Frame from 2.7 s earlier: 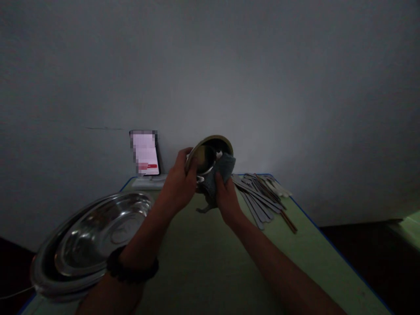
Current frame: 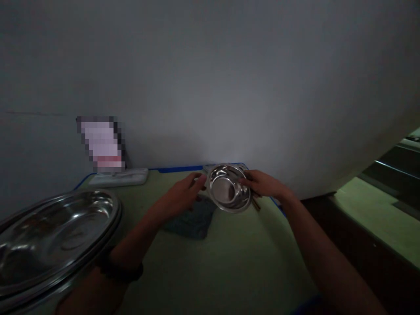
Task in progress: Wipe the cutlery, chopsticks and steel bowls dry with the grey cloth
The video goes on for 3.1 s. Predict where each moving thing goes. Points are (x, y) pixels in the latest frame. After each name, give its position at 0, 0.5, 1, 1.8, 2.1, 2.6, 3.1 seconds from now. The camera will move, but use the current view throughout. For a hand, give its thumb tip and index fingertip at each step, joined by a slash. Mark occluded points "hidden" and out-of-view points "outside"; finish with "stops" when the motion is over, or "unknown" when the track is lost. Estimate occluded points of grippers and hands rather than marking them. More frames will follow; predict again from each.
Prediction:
small steel bowl: hidden (275, 206) (282, 208) (282, 216) stops
medium steel bowl: (52, 236) (52, 236) (52, 236) (52, 236) (55, 263) (54, 224) (119, 189)
grey cloth: (192, 219) (192, 219) (192, 219) (183, 217) (183, 219) (182, 221) (179, 229)
left hand: (207, 177)/(208, 179) (222, 199)/(221, 203) (211, 198)/(210, 199) (132, 201)/(108, 219) (118, 223)/(99, 238) (74, 203)/(62, 212) (87, 163)/(98, 175)

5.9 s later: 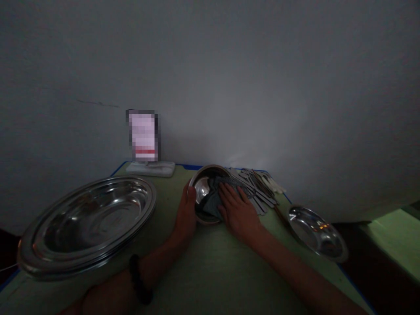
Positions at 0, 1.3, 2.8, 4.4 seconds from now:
medium steel bowl: (210, 193) (211, 192) (207, 192) (210, 184)
grey cloth: (220, 197) (224, 188) (221, 172) (221, 186)
left hand: (192, 187)/(198, 179) (198, 189)/(198, 177) (200, 192)/(195, 181) (202, 194)/(197, 182)
right hand: (219, 207)/(216, 190) (224, 186)/(225, 185) (225, 176)/(218, 172) (219, 181)/(225, 175)

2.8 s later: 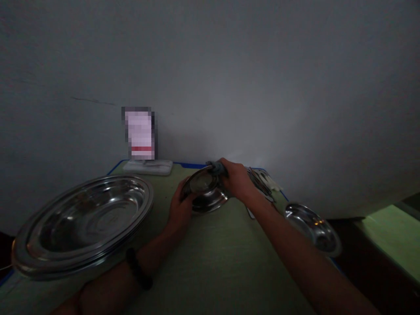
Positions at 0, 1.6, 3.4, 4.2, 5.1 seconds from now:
medium steel bowl: (205, 190) (208, 182) (206, 186) (213, 197) (202, 185)
grey cloth: (219, 170) (218, 185) (224, 184) (216, 172) (216, 188)
right hand: (223, 174)/(216, 170) (217, 178)/(223, 173) (221, 179)/(222, 175) (224, 179)/(218, 172) (222, 193)/(224, 178)

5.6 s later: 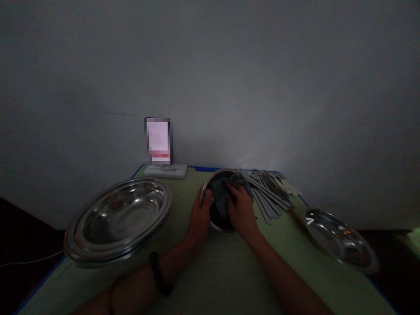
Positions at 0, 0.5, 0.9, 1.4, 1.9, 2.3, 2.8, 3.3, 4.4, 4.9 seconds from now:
grey cloth: (226, 192) (216, 202) (223, 196) (221, 203) (225, 200) (219, 196) (222, 210) (233, 190) (235, 174) (231, 173)
left hand: (211, 188)/(215, 185) (197, 187)/(206, 183) (208, 186)/(215, 182) (202, 186)/(211, 184) (206, 186)/(213, 179) (207, 188)/(210, 180) (201, 186)/(205, 178) (202, 186)/(205, 180) (209, 187)/(215, 182) (211, 187)/(216, 182)
right hand: (229, 192)/(223, 181) (215, 213)/(211, 213) (227, 187)/(222, 185) (227, 208)/(220, 207) (231, 200)/(226, 198) (219, 185)/(219, 180) (223, 219)/(218, 208) (228, 198)/(238, 180) (231, 179)/(234, 172) (230, 177)/(234, 170)

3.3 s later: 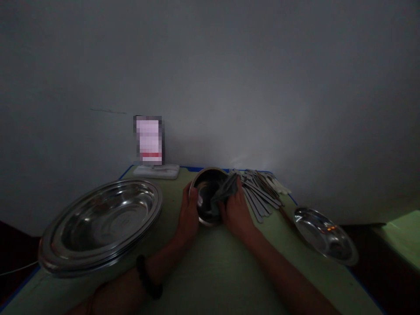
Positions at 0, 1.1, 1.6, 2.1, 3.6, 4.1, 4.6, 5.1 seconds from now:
medium steel bowl: (213, 196) (223, 204) (222, 205) (226, 144) (216, 142) (217, 165) (216, 160) (220, 142)
grey cloth: (225, 192) (227, 175) (224, 175) (240, 173) (227, 174) (243, 165) (239, 173) (223, 177)
left hand: (194, 188)/(198, 182) (201, 189)/(207, 184) (203, 189)/(208, 184) (198, 134)/(207, 131) (197, 137)/(190, 122) (208, 145)/(213, 133) (207, 151)/(205, 134) (209, 150)/(203, 127)
right hand: (221, 199)/(230, 182) (223, 181)/(226, 174) (222, 179)/(226, 172) (236, 156)/(240, 150) (231, 159)/(238, 150) (237, 155)/(243, 152) (230, 159)/(231, 154) (228, 160)/(230, 154)

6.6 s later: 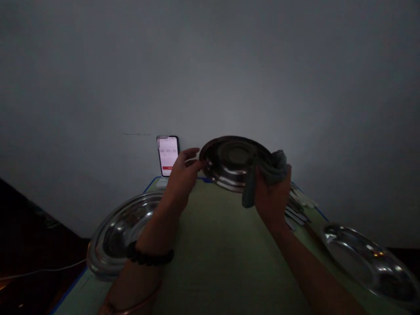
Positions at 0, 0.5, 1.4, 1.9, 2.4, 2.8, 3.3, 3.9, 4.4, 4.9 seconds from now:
small steel bowl: (369, 262) (369, 262) (369, 262) (369, 262) (369, 262) (369, 262) (369, 262) (369, 262) (363, 259) (300, 216)
medium steel bowl: (235, 164) (219, 164) (239, 176) (226, 162) (242, 187) (217, 175) (230, 180) (237, 185) (268, 208) (287, 226)
grey cloth: (266, 172) (233, 177) (254, 153) (250, 166) (252, 161) (237, 232) (237, 232) (237, 232) (237, 232) hidden
left hand: (203, 159)/(201, 151) (199, 157)/(205, 152) (227, 164)/(232, 176) (203, 157)/(212, 154) (234, 171)/(239, 183) (219, 168)/(218, 170) (225, 176)/(225, 164) (222, 177)/(223, 164) (259, 188)/(259, 179) (265, 185)/(266, 182)
right hand: (256, 170)/(263, 166) (230, 189)/(235, 177) (260, 165)/(252, 149) (240, 180)/(259, 159) (257, 163)/(249, 161) (236, 192)/(232, 192) (246, 180)/(245, 170) (281, 182)/(277, 172) (360, 239)/(357, 241) (293, 192)/(293, 183)

